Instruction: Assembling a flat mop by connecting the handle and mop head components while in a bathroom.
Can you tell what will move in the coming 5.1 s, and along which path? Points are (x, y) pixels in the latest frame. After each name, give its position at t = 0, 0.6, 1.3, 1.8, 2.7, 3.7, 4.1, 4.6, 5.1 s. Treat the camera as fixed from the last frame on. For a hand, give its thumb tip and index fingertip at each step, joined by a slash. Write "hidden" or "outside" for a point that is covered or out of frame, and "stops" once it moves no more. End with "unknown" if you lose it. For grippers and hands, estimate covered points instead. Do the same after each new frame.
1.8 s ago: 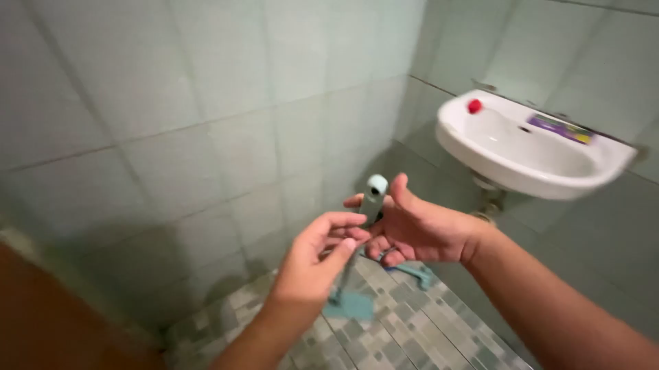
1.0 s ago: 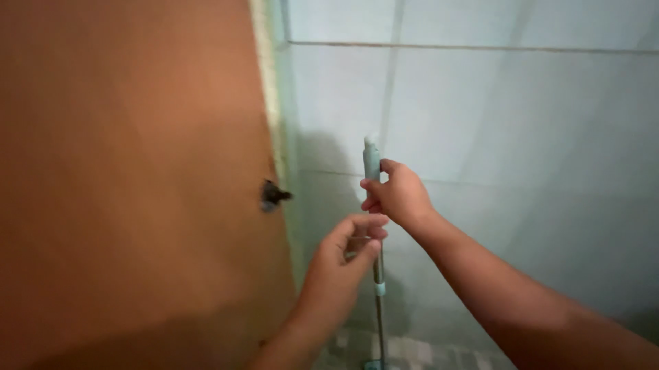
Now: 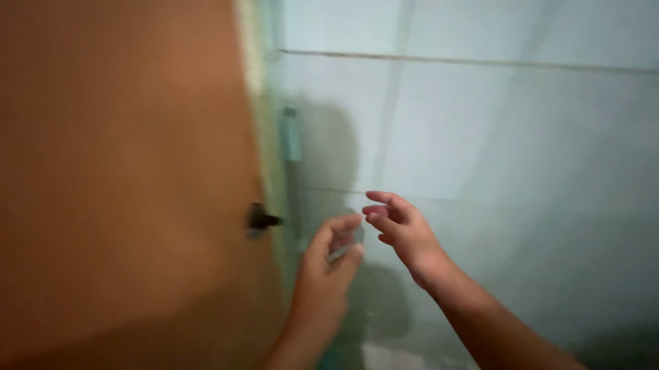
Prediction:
teal long-handled toilet brush: (543, 345) (543, 345) (543, 345) (543, 345) (550, 347) (534, 350) (526, 351) stops
black plastic basket: (526, 288) (526, 288) (526, 288) (526, 288) (511, 318) (503, 339) (505, 329) (512, 316) (512, 316)
blue scrub brush: (520, 354) (520, 354) (520, 354) (520, 354) (520, 354) (520, 354) (520, 354) (520, 354) (506, 363)
crumpled beige rag: hidden hidden hidden (490, 323) (490, 323) (490, 323) (490, 323) (463, 367) (494, 329)
left hand: (358, 249)/(356, 223) (551, 257)/(554, 237) (521, 270)/(525, 263) (514, 329)/(519, 321) (489, 303)/(486, 290) (491, 304)/(486, 294) (485, 307)/(481, 305) (488, 321)/(483, 317) (498, 331)/(492, 328)
right hand: (373, 213)/(368, 195) (591, 269)/(584, 247) (575, 295)/(579, 281) (543, 369)/(555, 358) (573, 369)/(597, 369) (550, 359)/(547, 364) (538, 361)/(533, 363) outside/(538, 354) outside

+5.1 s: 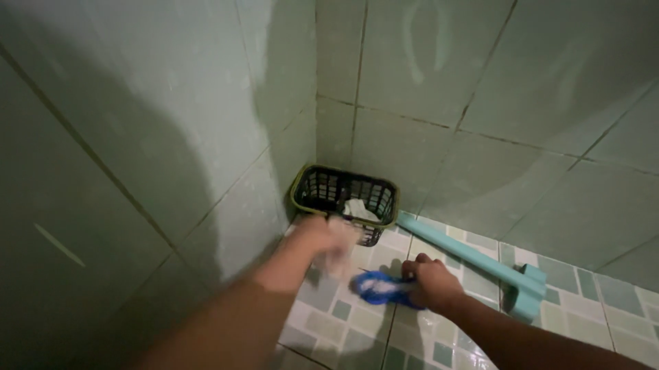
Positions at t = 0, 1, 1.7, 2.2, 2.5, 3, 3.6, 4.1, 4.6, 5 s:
teal long-handled toilet brush: (476, 257) (476, 257) (478, 274) (455, 155) (358, 166) (416, 109) stops
blue scrub brush: (389, 290) (399, 225) (384, 218) (384, 218) (384, 218) (384, 218) hidden hidden hidden hidden
crumpled beige rag: (338, 247) hidden (356, 223) (356, 223) hidden hidden hidden hidden hidden hidden
left hand: (343, 244)/(331, 245) (371, 228)/(359, 223) (420, 255)/(415, 244) (391, 221)/(382, 209) (373, 214)/(360, 200) (388, 160)/(369, 125) unknown
right hand: (405, 295)/(404, 280) (391, 236)/(400, 228) (464, 283)/(467, 268) (424, 183)/(448, 164) (372, 199)/(383, 172) (392, 165)/(393, 134) unknown

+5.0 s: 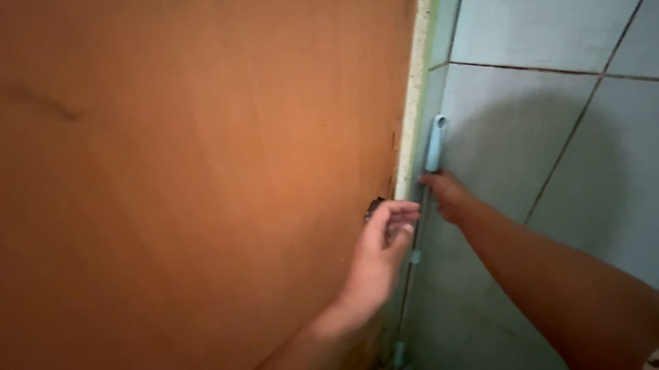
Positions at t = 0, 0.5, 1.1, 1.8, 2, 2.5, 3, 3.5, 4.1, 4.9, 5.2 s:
teal flat mop with metal pole: (417, 247) (502, 332) outside hidden outside outside outside hidden hidden hidden hidden
left hand: (410, 230)/(417, 212) (514, 239)/(532, 223) unknown
right hand: (420, 175)/(417, 174) (524, 284)/(527, 279) outside unknown

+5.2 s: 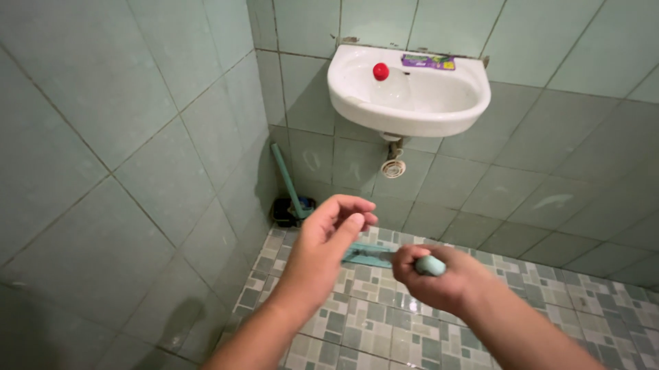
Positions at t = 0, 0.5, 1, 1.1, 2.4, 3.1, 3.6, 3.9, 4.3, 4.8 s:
teal flat mop with metal pole: (386, 257) (398, 262) (407, 268) (386, 255) (329, 262) (362, 282) (383, 264) (428, 277) (495, 293) (468, 242)
left hand: (359, 217)/(372, 211) (386, 209)/(394, 200) (428, 252)/(429, 238) (426, 277)/(426, 263) outside/(401, 347) (421, 360)/(417, 331) (469, 331)/(466, 311) (478, 324)/(476, 304) (537, 287)/(540, 276) (523, 252)/(525, 244)
right hand: (412, 246)/(404, 251) (400, 284)/(406, 286) (437, 230)/(424, 264) (407, 227)/(407, 234) (342, 243)/(348, 246) (377, 249)/(382, 255) (408, 240)/(409, 243) (471, 243)/(470, 245) (528, 289)/(524, 300) (493, 240)/(489, 243)

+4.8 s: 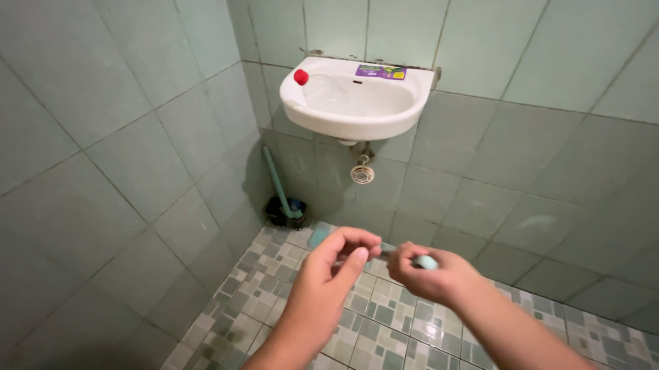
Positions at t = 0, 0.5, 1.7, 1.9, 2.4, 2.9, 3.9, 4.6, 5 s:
teal flat mop with metal pole: (385, 249) (376, 246) (445, 285) (414, 323) (483, 359) (507, 301) (521, 304) (521, 328) (593, 366)
left hand: (363, 250)/(376, 244) (352, 217)/(366, 217) (403, 225)/(419, 230) (360, 280)/(376, 285) (376, 260)/(388, 267) (439, 196)/(448, 201) (480, 197)/(490, 207) (516, 235)/(528, 248) (528, 235)/(542, 247)
right hand: (411, 249)/(404, 251) (398, 246)/(394, 250) (446, 291)/(444, 301) (428, 331)/(426, 335) outside (472, 302)/(474, 302) (534, 330)/(531, 337) (522, 333)/(516, 333) outside

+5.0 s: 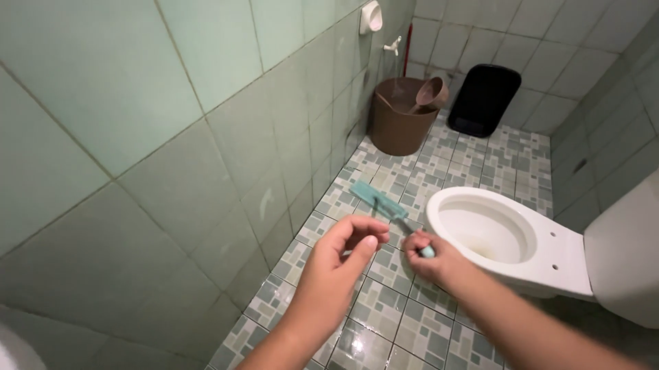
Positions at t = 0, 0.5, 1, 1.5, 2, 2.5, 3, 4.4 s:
teal flat mop with metal pole: (402, 222) (419, 217) (409, 230) (423, 241) (401, 248) (423, 224) (415, 273) outside
left hand: (374, 240)/(388, 232) (375, 237)/(388, 232) (393, 238)/(406, 231) (398, 238)/(411, 232) (398, 249)/(412, 241) (394, 270)/(408, 260) outside outside
right hand: (419, 231)/(420, 237) (434, 230)/(436, 234) (424, 236)/(428, 239) (436, 246)/(444, 248) (408, 261)/(410, 261) (440, 253)/(441, 260) (445, 315)/(439, 311) outside

